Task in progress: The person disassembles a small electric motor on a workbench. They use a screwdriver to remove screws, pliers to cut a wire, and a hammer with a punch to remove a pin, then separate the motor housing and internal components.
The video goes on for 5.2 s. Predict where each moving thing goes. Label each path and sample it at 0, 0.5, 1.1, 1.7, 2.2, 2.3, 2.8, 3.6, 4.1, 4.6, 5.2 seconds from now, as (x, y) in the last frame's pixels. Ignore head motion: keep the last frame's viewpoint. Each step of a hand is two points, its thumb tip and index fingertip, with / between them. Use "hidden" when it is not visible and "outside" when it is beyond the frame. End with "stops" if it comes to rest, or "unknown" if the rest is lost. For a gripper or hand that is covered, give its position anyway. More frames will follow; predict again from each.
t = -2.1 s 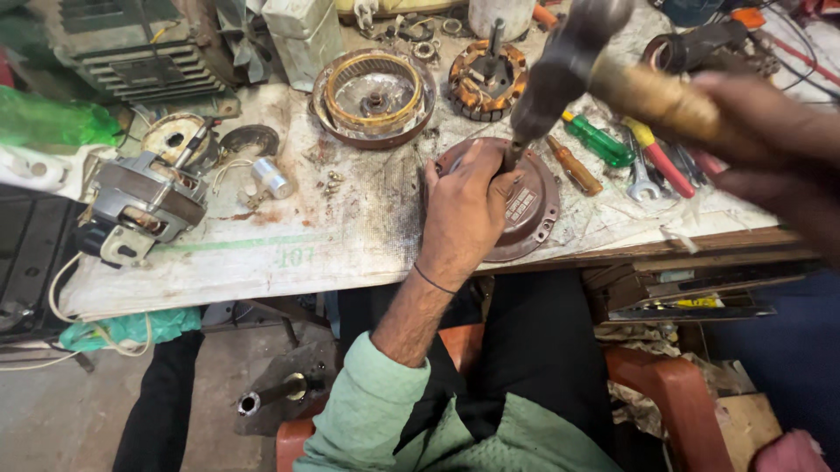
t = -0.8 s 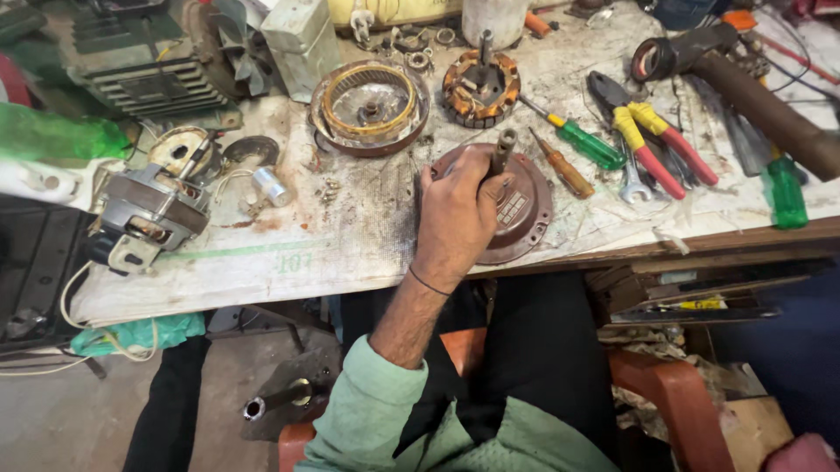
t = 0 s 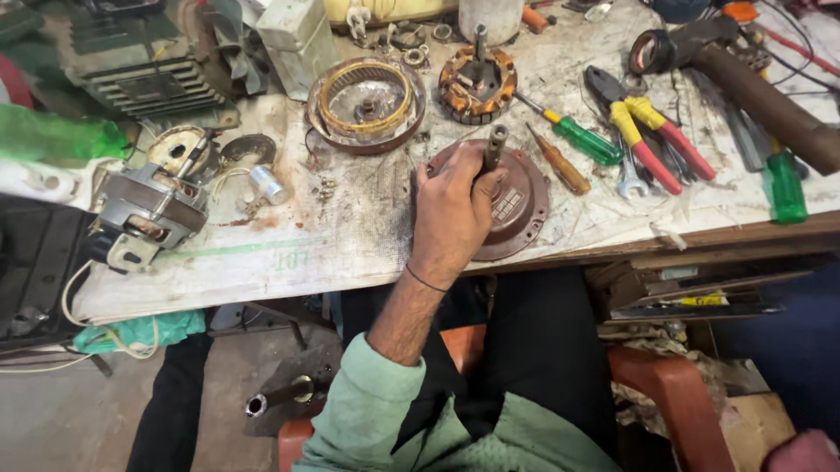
ball-peen hammer with wooden handle: (616, 36) (604, 12) (601, 50) (597, 91) hidden hidden hidden (610, 77) (613, 92) (617, 76) (627, 93)
right hand: (701, 129)/(689, 66) (700, 156)/(684, 99) (700, 140)/(684, 76) (687, 149)/(663, 82) (701, 114)/(682, 37) (698, 117)/(675, 40) (704, 148)/(679, 81) (662, 142)/(627, 62) (672, 134)/(635, 54) (664, 123)/(634, 50) (680, 78)/(673, 21)

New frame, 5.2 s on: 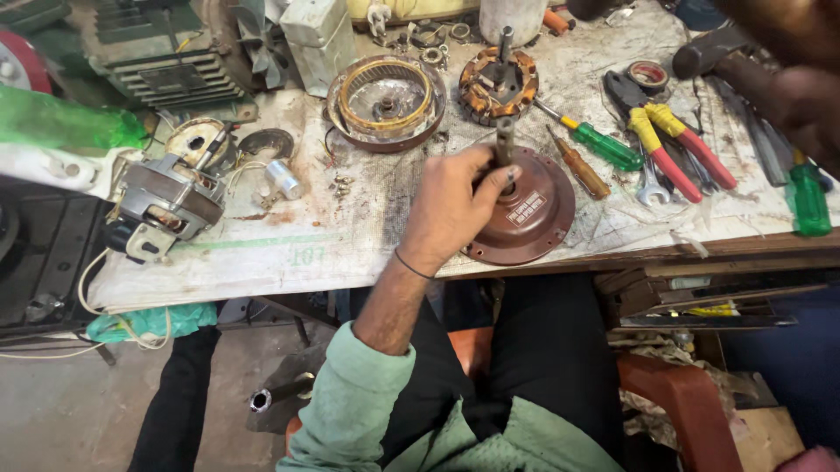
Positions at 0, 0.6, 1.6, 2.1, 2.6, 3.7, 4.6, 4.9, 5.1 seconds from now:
steel rod punch: (505, 147) (383, 162) (391, 172) stops
maroon round motor cover: (512, 203) (512, 203) (627, 121) (617, 138) (545, 182) (519, 211) (504, 170) stops
dark cylindrical metal cup: hidden hidden (502, 212) (484, 211) (412, 196) (409, 206) (461, 202) (471, 202) (474, 200)
small ball bearing: hidden hidden (503, 201) (483, 202) (419, 189) (417, 199) (465, 198) (474, 205) (476, 203)
left hand: (514, 172)/(508, 165) (398, 180)/(397, 157) (511, 251)/(462, 185) (511, 236)/(447, 165) (450, 218)/(373, 159) (444, 226)/(371, 174) (486, 229)/(433, 168) (491, 225)/(443, 171) (485, 221)/(447, 167)
right hand: (703, 86)/(698, 28) (574, 225)/(584, 146) (713, 140)/(650, 88) (715, 145)/(655, 98) (636, 133)/(604, 135) (577, 164)/(560, 168) (483, 229)/(496, 196) (484, 232)/(496, 205) (484, 224)/(495, 203)

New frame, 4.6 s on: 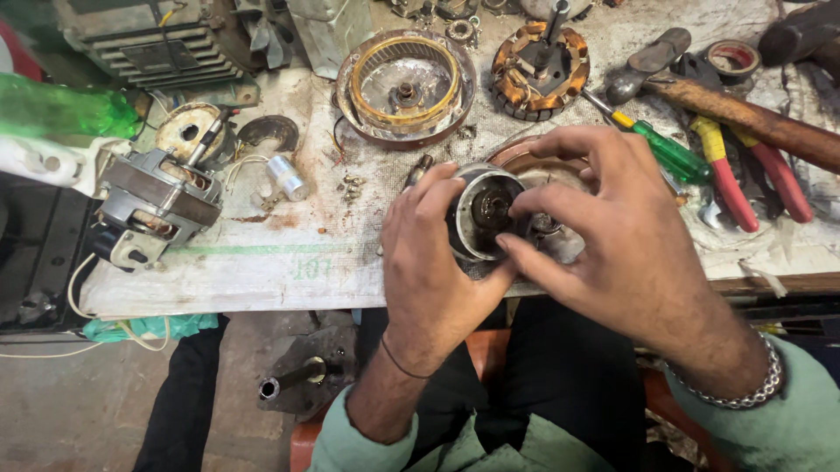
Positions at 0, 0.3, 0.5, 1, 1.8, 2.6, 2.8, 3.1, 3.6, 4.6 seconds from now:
steel rod punch: (416, 176) (416, 176) (416, 176) (416, 176) (416, 176) (406, 205) (407, 206) (391, 210) (387, 212) (379, 215)
maroon round motor cover: (545, 184) (545, 184) (545, 184) (545, 184) (545, 184) (545, 184) (545, 184) (551, 209) (560, 205) (485, 165)
dark cylindrical metal cup: (487, 215) (498, 216) (502, 214) (509, 205) (535, 202) (633, 43) (656, 5) stops
small ball bearing: (491, 207) (500, 211) (502, 209) (529, 188) hidden (463, 204) (463, 204) (463, 204) (463, 204) (345, 220)
left hand: (512, 243)/(456, 177) (518, 239)/(468, 180) (512, 234)/(473, 175) (533, 234)/(479, 167) (559, 235)/(499, 165) (408, 231)/(378, 195) (406, 231)/(383, 200) (385, 232)/(361, 204) (444, 204)/(443, 161) (361, 228)/(310, 161)
right hand: (510, 246)/(528, 210) (509, 246)/(525, 216) (511, 236)/(525, 212) (533, 198)/(548, 179) (565, 195)/(575, 163) unknown

